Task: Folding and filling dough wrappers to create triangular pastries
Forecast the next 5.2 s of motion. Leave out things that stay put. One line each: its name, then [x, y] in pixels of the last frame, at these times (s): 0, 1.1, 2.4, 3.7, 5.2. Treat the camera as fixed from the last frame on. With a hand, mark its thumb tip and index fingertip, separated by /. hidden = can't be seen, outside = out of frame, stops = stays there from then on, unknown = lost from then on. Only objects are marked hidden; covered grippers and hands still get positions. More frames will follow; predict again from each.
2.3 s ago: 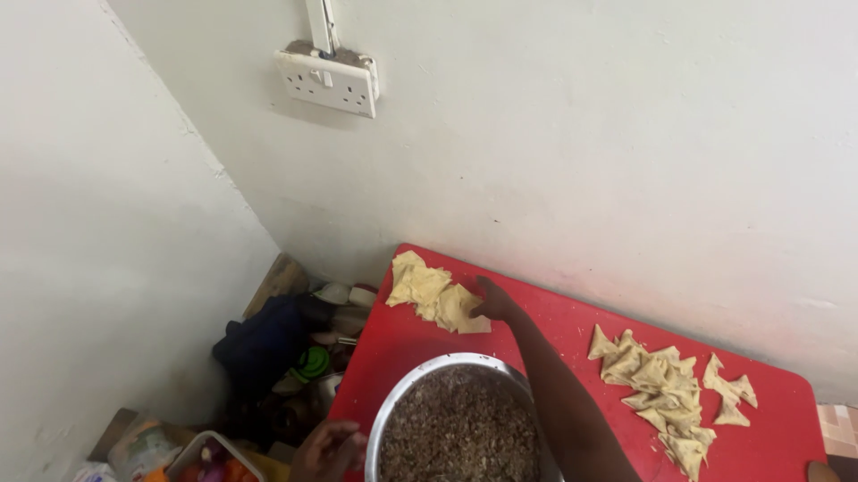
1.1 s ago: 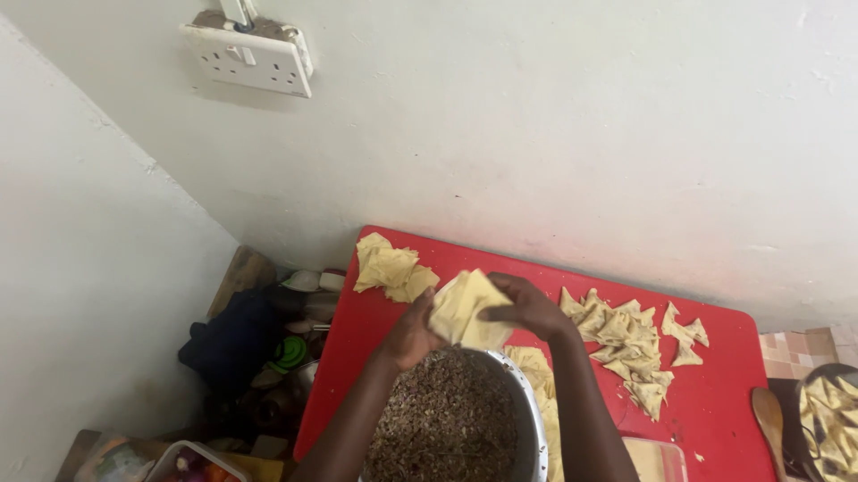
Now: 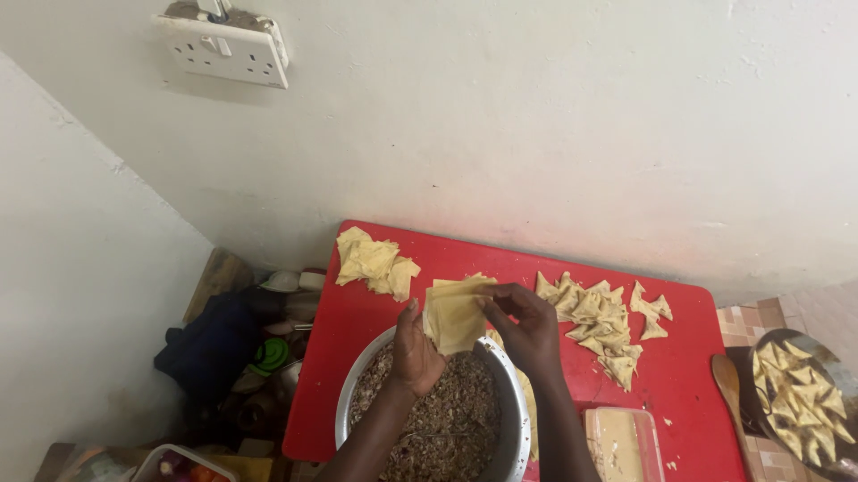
stack of dough wrappers: [456, 315] [451, 318] [459, 333] [463, 352] [467, 354]
left hand: [412, 298]/[453, 292] [457, 335]/[451, 306] [469, 348]/[470, 302] [466, 373]/[474, 324] [473, 363]/[481, 317]
right hand: [477, 304]/[481, 292] [480, 357]/[482, 351] [498, 344]/[498, 343] [500, 346]/[499, 337] [506, 373]/[500, 370]

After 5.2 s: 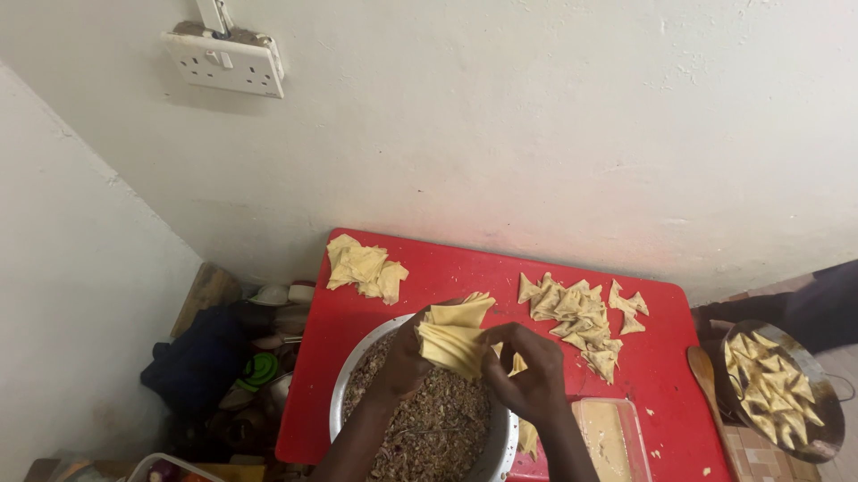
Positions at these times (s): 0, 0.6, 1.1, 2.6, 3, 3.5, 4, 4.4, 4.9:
stack of dough wrappers: [453, 335] [454, 345] [458, 349] [456, 361] [463, 366] stops
left hand: [459, 344]/[465, 303] [455, 357]/[465, 313] [425, 338]/[468, 304] [441, 355]/[467, 321] [464, 363]/[476, 329] [466, 368]/[479, 330] [463, 364]/[472, 317] [469, 387]/[451, 297] [461, 376]/[453, 302]
right hand: [489, 348]/[483, 346] [490, 321]/[489, 313] [489, 320]/[493, 318] [490, 333]/[489, 328] [495, 337]/[495, 336] [494, 343]/[495, 342] [488, 341]/[488, 336] [491, 345]/[492, 345] [500, 369]/[501, 373]

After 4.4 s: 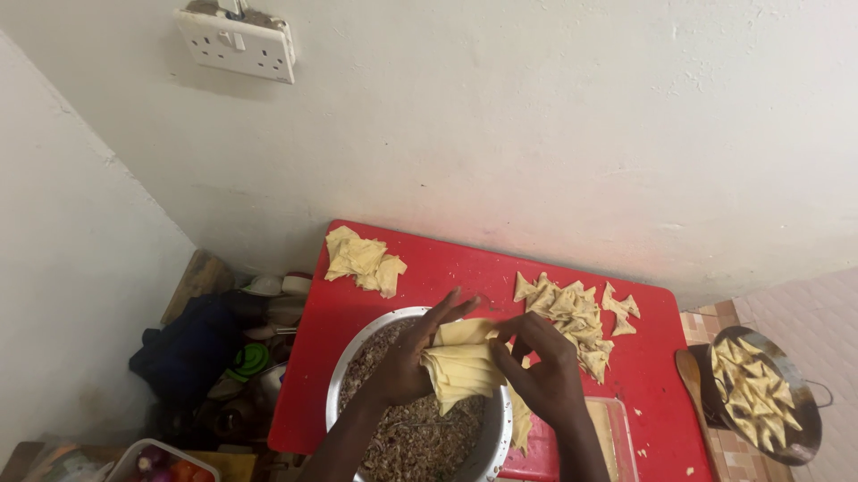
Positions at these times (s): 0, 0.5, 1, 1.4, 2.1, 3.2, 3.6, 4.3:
stack of dough wrappers: [463, 364] [462, 361] [476, 362] [490, 364] [493, 372] [499, 373] [530, 380] [552, 384]
left hand: [472, 379]/[457, 290] [461, 369]/[459, 295] [450, 368]/[474, 299] [504, 376]/[488, 308] [503, 393]/[503, 375] [506, 358]/[495, 362] [544, 372]/[521, 354] [477, 351]/[475, 345]
right hand: [493, 340]/[494, 340] [503, 363]/[504, 367] [514, 366]/[507, 354] [516, 380]/[519, 388] [520, 377]/[521, 346] [523, 377]/[503, 358] [540, 391]/[528, 378] [574, 396]/[567, 396]

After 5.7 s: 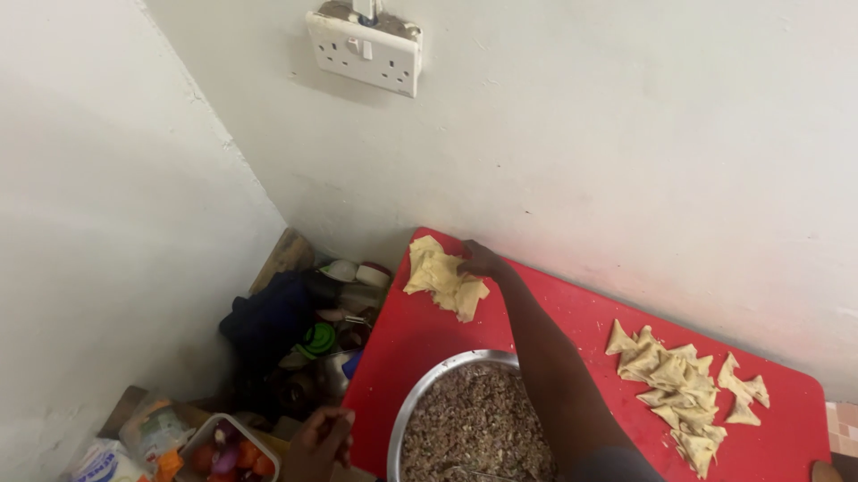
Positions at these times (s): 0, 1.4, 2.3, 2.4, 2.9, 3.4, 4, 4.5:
stack of dough wrappers: [441, 273] [600, 411] [598, 440] [599, 439] [590, 442] [584, 445] [582, 447] [574, 447]
left hand: [349, 412]/[352, 417] [586, 414]/[594, 386] [562, 450]/[577, 413] [561, 452]/[578, 408] [564, 451]/[581, 409] [561, 449]/[576, 416] [561, 453]/[567, 400] [553, 447]/[562, 412]
right hand: [459, 271]/[460, 252] [640, 419]/[642, 407] [647, 445]/[647, 435] [647, 443]/[648, 446] [627, 452]/[635, 459] [635, 444]/[650, 421] [634, 455]/[642, 458] [621, 468]/[623, 443]

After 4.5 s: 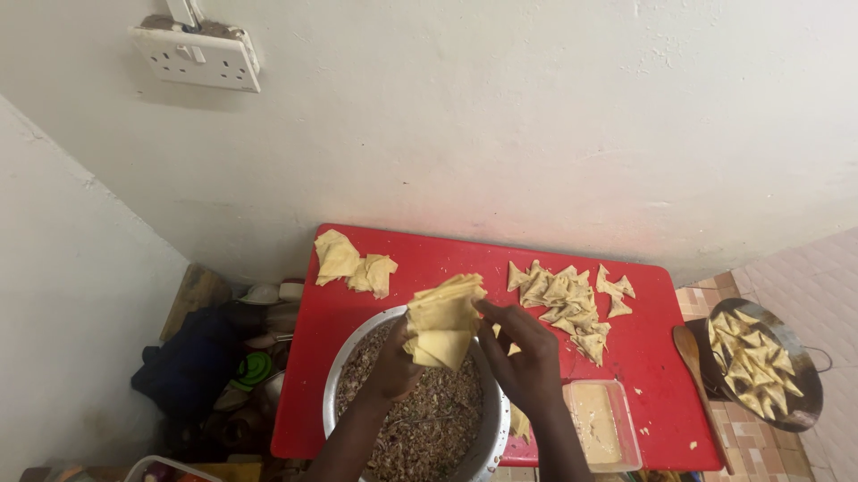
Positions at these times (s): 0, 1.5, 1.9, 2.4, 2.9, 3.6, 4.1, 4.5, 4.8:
stack of dough wrappers: [444, 323] [444, 330] [438, 320] [441, 330] stops
right hand: [478, 325]/[473, 305] [486, 316]/[492, 314] [470, 339]/[472, 342] [477, 313]/[475, 311] [484, 318]/[481, 310] [477, 323]/[475, 318] [472, 329]/[473, 334] [488, 319]/[489, 319] [479, 323]/[481, 329]

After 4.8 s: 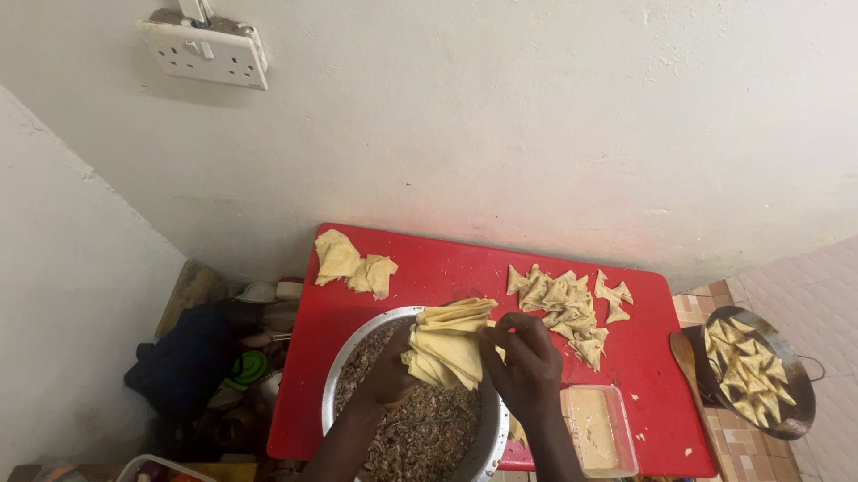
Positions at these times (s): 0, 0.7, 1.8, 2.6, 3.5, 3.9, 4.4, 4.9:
stack of dough wrappers: [448, 344] [444, 343] [445, 334] [448, 345] [451, 355] [444, 343] [449, 354] [448, 368]
right hand: [483, 333]/[485, 338] [483, 327]/[487, 309] [490, 347]/[491, 348] [489, 333]/[493, 333] [499, 325]/[498, 329] [484, 355]/[480, 360] [486, 332]/[489, 329] [485, 346]/[491, 347]

